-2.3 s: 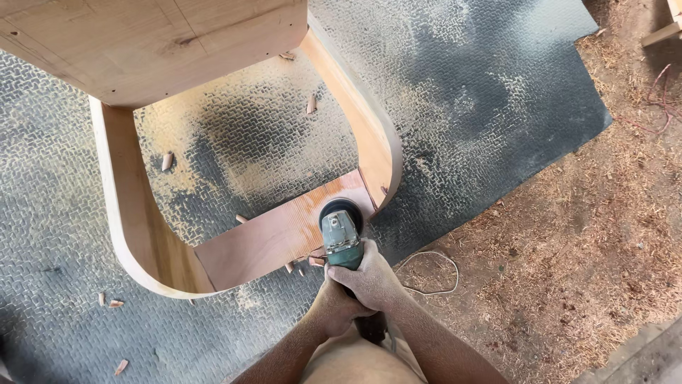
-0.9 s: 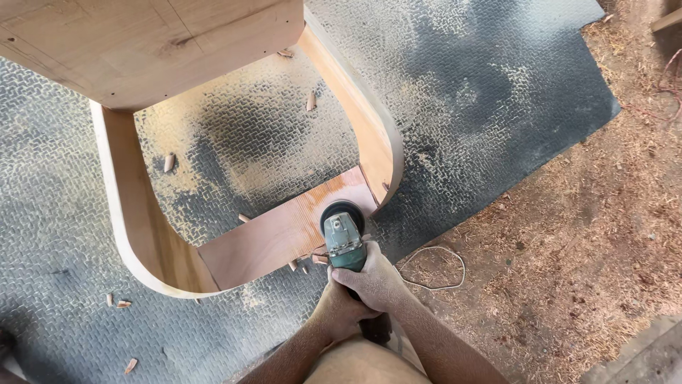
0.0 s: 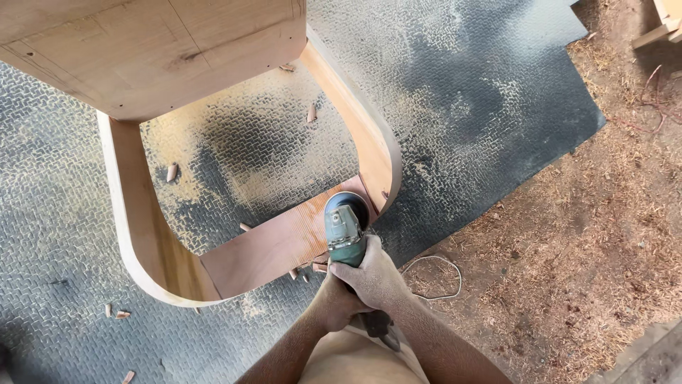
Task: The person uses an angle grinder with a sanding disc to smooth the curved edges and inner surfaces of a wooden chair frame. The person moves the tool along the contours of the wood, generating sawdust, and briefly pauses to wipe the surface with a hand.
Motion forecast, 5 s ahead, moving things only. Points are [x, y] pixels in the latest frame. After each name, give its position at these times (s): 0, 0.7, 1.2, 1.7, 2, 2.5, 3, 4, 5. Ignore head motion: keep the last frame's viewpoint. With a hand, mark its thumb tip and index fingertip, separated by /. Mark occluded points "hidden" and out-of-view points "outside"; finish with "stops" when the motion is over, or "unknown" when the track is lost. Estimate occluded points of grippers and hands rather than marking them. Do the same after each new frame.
green angle grinder with sanding disc: [347, 247] [332, 252] [333, 245] [346, 230] [338, 235] [326, 240] [340, 220] [333, 216] [324, 229]
left hand: [379, 306]/[375, 276] [368, 300]/[337, 263] [372, 295]/[359, 261] [372, 289]/[372, 267] [366, 286]/[356, 265] [371, 283]/[331, 248] [368, 279]/[366, 254] [364, 274]/[360, 252] [356, 280]/[344, 254]
right hand: [334, 267]/[361, 242] [323, 269]/[338, 248] [324, 267]/[343, 242] [333, 248]/[359, 227] [327, 251]/[347, 230] [319, 259]/[322, 240] [328, 238]/[354, 221] [319, 236]/[348, 216] [311, 247]/[320, 231]

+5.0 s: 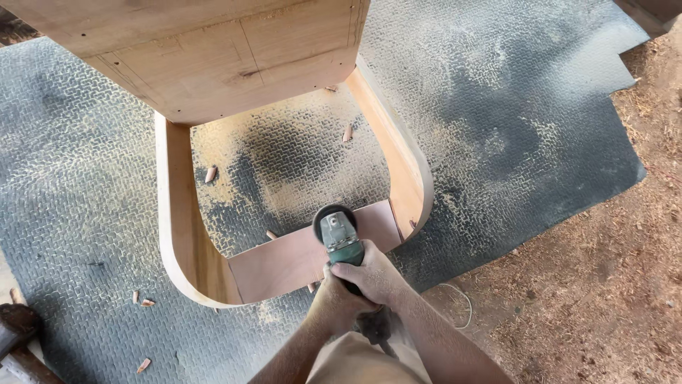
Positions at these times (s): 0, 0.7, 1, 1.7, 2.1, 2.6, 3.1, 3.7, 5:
green angle grinder with sanding disc: [345, 252] [358, 239] [354, 239] [341, 246] [327, 260] [361, 247] [352, 252] [336, 265] [337, 273]
left hand: [371, 305]/[362, 278] [385, 296]/[379, 273] [380, 293]/[369, 274] [377, 295]/[344, 271] [368, 303]/[324, 284] [390, 310]/[389, 281] [376, 307]/[366, 283] [377, 312]/[350, 274] [377, 319]/[332, 285]
right hand: [334, 269]/[342, 253] [345, 254]/[370, 242] [342, 253]/[361, 239] [331, 262]/[345, 246] [322, 275]/[319, 260] [346, 264]/[374, 248] [341, 267]/[358, 251] [329, 284]/[328, 265] [329, 288]/[326, 271]

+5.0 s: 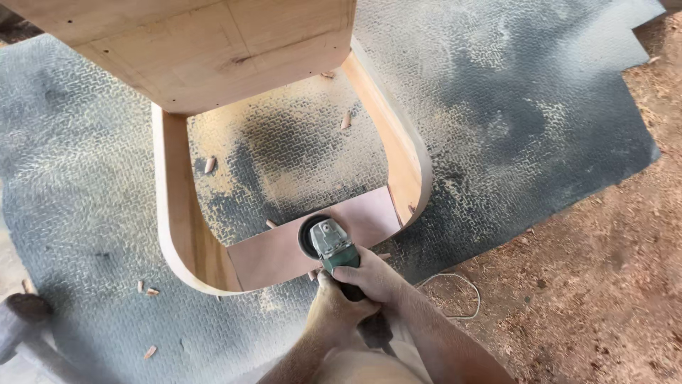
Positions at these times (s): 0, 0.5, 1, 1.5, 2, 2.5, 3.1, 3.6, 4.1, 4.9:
green angle grinder with sanding disc: [340, 257] [371, 246] [349, 254] [333, 265] [373, 253] [346, 263] [349, 270] [368, 266] [349, 276] [391, 261]
left hand: [379, 303]/[336, 269] [399, 302]/[390, 269] [356, 309]/[375, 309] [373, 306]/[331, 274] [398, 314]/[394, 287] [377, 313]/[338, 280] [387, 321]/[361, 274] [376, 328]/[388, 316] [377, 324]/[340, 295] [423, 323]/[420, 291]
right hand: [332, 271]/[329, 255] [358, 263]/[383, 244] [341, 270]/[351, 251] [326, 280]/[324, 263] [359, 269]/[385, 250] [336, 279]/[345, 261] [340, 291]/[355, 264] [356, 285]/[375, 265] [340, 293]/[342, 275] [377, 275]/[406, 257]

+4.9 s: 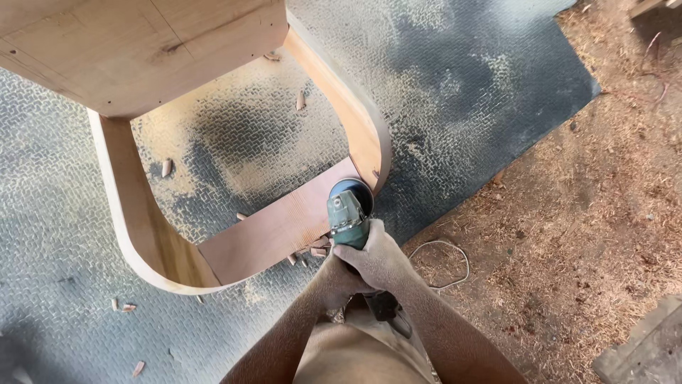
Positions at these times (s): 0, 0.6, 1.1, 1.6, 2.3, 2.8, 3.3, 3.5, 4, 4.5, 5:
green angle grinder with sanding disc: [350, 234] [337, 252] [316, 262] [329, 239] [327, 225] [371, 202] [392, 185] [371, 197] [281, 236] [343, 200] [386, 171]
left hand: [386, 287]/[381, 258] [353, 304]/[362, 288] [354, 306]/[315, 276] [352, 287]/[326, 257] [364, 261]/[340, 238] [410, 255]/[407, 235] [409, 254]/[417, 209] [393, 262]/[379, 211] [316, 260]/[291, 250] [379, 243]/[370, 213] [408, 235]/[415, 197]
right hand: [337, 250]/[367, 228] [328, 270]/[333, 254] [311, 281]/[312, 257] [326, 256]/[333, 240] [315, 243]/[335, 220] [356, 222]/[388, 203] [381, 203]/[411, 190] [361, 213]/[377, 193] [275, 252]/[281, 229] [329, 218]/[351, 196] [375, 192]/[404, 180]

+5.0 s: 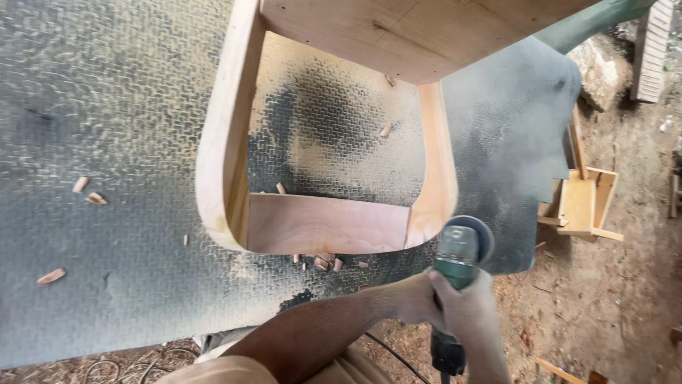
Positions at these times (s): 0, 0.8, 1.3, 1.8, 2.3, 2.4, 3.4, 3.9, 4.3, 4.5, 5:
green angle grinder with sanding disc: [454, 270] [302, 243] [381, 254] [443, 268] [385, 253] [359, 247] [428, 257] [470, 270] [342, 256] [316, 258] [404, 272]
left hand: [454, 333]/[470, 306] [331, 292]/[295, 262] [393, 310]/[391, 281] [445, 331]/[458, 312] [393, 310]/[377, 269] [371, 302]/[346, 266] [438, 317]/[446, 293] [467, 332]/[480, 303] [358, 308]/[328, 274] [344, 305]/[305, 276] [410, 327]/[417, 312]
right hand: [434, 278]/[451, 281] [294, 257]/[292, 238] [366, 261]/[383, 255] [426, 275]/[454, 280] [375, 262]/[378, 248] [352, 257]/[352, 244] [412, 264]/[440, 264] [450, 270]/[473, 273] [338, 267]/[334, 253] [313, 272]/[308, 252] [391, 282]/[413, 275]

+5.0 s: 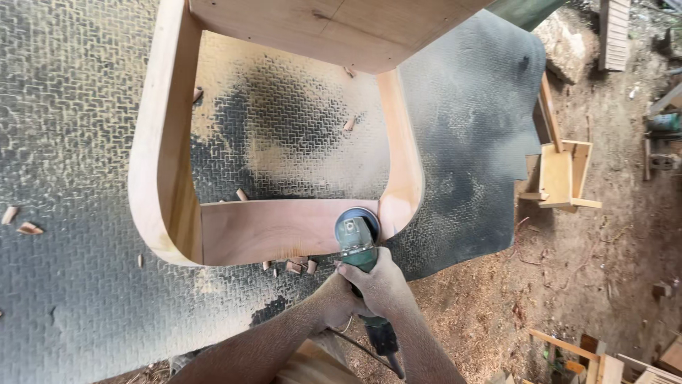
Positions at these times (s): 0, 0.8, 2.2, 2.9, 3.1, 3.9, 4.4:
green angle grinder with sanding disc: [359, 257] [448, 259] [398, 268] [363, 272] [286, 277] [383, 265] [410, 274]
left hand: [371, 312]/[378, 295] [448, 323]/[460, 287] [418, 330]/[425, 303] [372, 317]/[347, 280] [302, 332]/[270, 302] [393, 323]/[402, 310] [421, 332]/[421, 282]
right hand: [343, 269]/[369, 259] [427, 266]/[452, 266] [380, 281]/[410, 274] [356, 283]/[357, 270] [284, 291]/[284, 271] [367, 279]/[393, 272] [392, 279]/[413, 266]

